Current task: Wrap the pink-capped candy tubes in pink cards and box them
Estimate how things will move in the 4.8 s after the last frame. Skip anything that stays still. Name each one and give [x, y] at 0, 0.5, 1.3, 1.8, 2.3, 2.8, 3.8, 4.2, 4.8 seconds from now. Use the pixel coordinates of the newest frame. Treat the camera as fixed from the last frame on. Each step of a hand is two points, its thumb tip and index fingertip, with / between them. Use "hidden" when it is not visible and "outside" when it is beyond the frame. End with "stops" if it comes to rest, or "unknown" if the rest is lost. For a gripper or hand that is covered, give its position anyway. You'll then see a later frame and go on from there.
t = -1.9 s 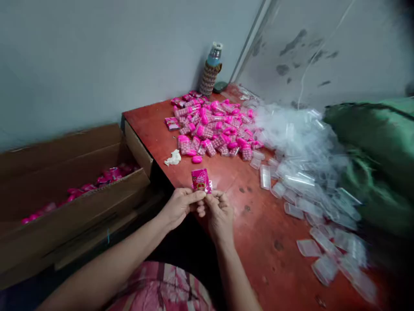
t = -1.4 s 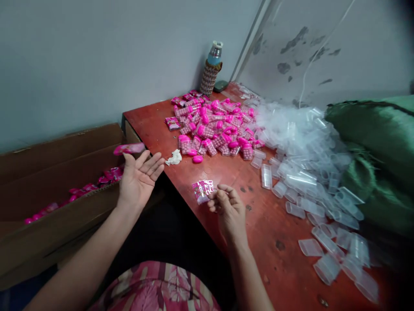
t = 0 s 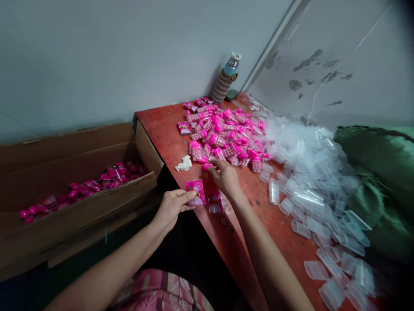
pink printed card: [195, 192] [186, 186] [174, 175] [195, 182] [206, 184] [212, 180] [203, 185] hidden hidden
pink printed card: [215, 203] [215, 203] [215, 203] [217, 196] [218, 195] [219, 195] [215, 195] [215, 200] [220, 198]
pink-capped candy tube: [195, 151] [195, 151] [203, 160] [207, 199] [209, 200] [212, 201] [204, 195] hidden hidden
loose pink cap: [207, 166] [231, 177] [265, 194] stops
left hand: [197, 193]/[196, 197] [187, 184]/[184, 188] [172, 174]/[172, 174] [195, 178]/[194, 180] [209, 185]/[207, 189] [217, 190]/[215, 199] [204, 194]/[206, 198] [219, 208]/[219, 193] [218, 207]/[224, 203]
right hand: [210, 167]/[209, 163] [240, 180]/[241, 173] [199, 157]/[202, 164] [209, 205]/[209, 206] [213, 206]/[213, 208] [216, 206]/[216, 207] [217, 205]/[218, 204] [240, 206]/[236, 210] [233, 202]/[234, 197]

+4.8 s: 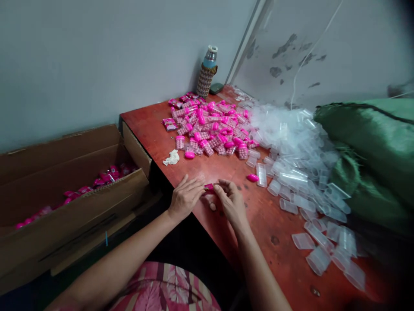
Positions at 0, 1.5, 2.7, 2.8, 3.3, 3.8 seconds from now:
pink printed card: [209, 187] [183, 171] [191, 175] [192, 174] [195, 173] [200, 177]
pink-capped candy tube: hidden [212, 175] [202, 190] [200, 190] [201, 190] [202, 193]
left hand: [204, 193]/[210, 189] [182, 171]/[182, 170] [191, 175]/[192, 177] [194, 174]/[194, 179] [201, 179]/[200, 184] [204, 186]/[205, 194]
right hand: [216, 187]/[218, 182] [214, 175]/[210, 177] [201, 193]/[202, 194] [201, 193]/[200, 194] [200, 194]/[201, 195] [204, 195]/[203, 198]

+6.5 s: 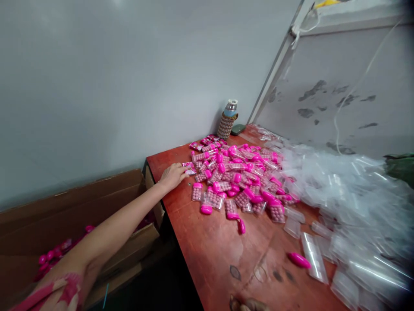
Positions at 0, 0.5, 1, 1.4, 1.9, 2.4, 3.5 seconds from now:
pink printed card: [189, 168] [189, 168] [190, 193] [204, 258] [202, 256] [208, 258] [177, 200]
pink printed card: hidden hidden hidden hidden hidden [201, 286] [239, 292]
pink printed card: hidden hidden hidden hidden hidden [201, 289] [239, 298]
left hand: [188, 175]/[188, 169] [190, 170]/[187, 175] [185, 197]/[187, 197] [205, 261]/[206, 267] [203, 260]/[206, 263] [205, 258]/[212, 256] [206, 252]/[207, 242]

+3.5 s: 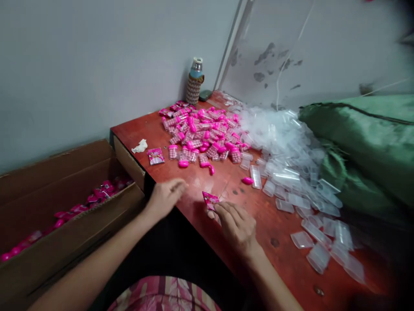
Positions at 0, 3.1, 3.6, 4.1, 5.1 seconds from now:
pink printed card: [211, 200] [175, 206] [187, 190] [187, 184] [188, 185]
pink printed card: [212, 202] [173, 214] [157, 209] [159, 204] [182, 204]
right hand: [217, 213]/[213, 207] [173, 192]/[177, 200] [189, 171]/[194, 181] [177, 186]/[181, 178] [188, 195]/[188, 197]

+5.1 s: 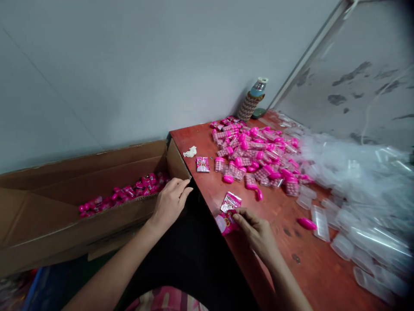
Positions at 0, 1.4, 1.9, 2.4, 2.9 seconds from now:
pink printed card: [226, 222] [258, 250] [249, 245] [237, 235] [219, 217]
left hand: [191, 187]/[194, 179] [257, 248]/[256, 254] [252, 247]/[249, 256] [240, 237]/[237, 245] [221, 216]/[219, 221]
right hand: [236, 215]/[233, 216] [260, 237]/[252, 235] [316, 223]/[309, 214] [266, 190]/[264, 182] [252, 189]/[251, 173]

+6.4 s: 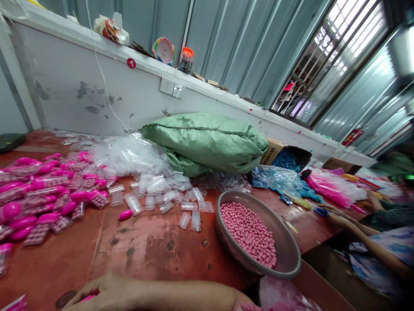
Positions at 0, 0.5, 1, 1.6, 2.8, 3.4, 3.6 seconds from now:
pink printed card: hidden hidden [85, 305] outside outside outside outside
pink-capped candy tube: hidden [82, 299] [91, 285] [92, 301] outside outside outside

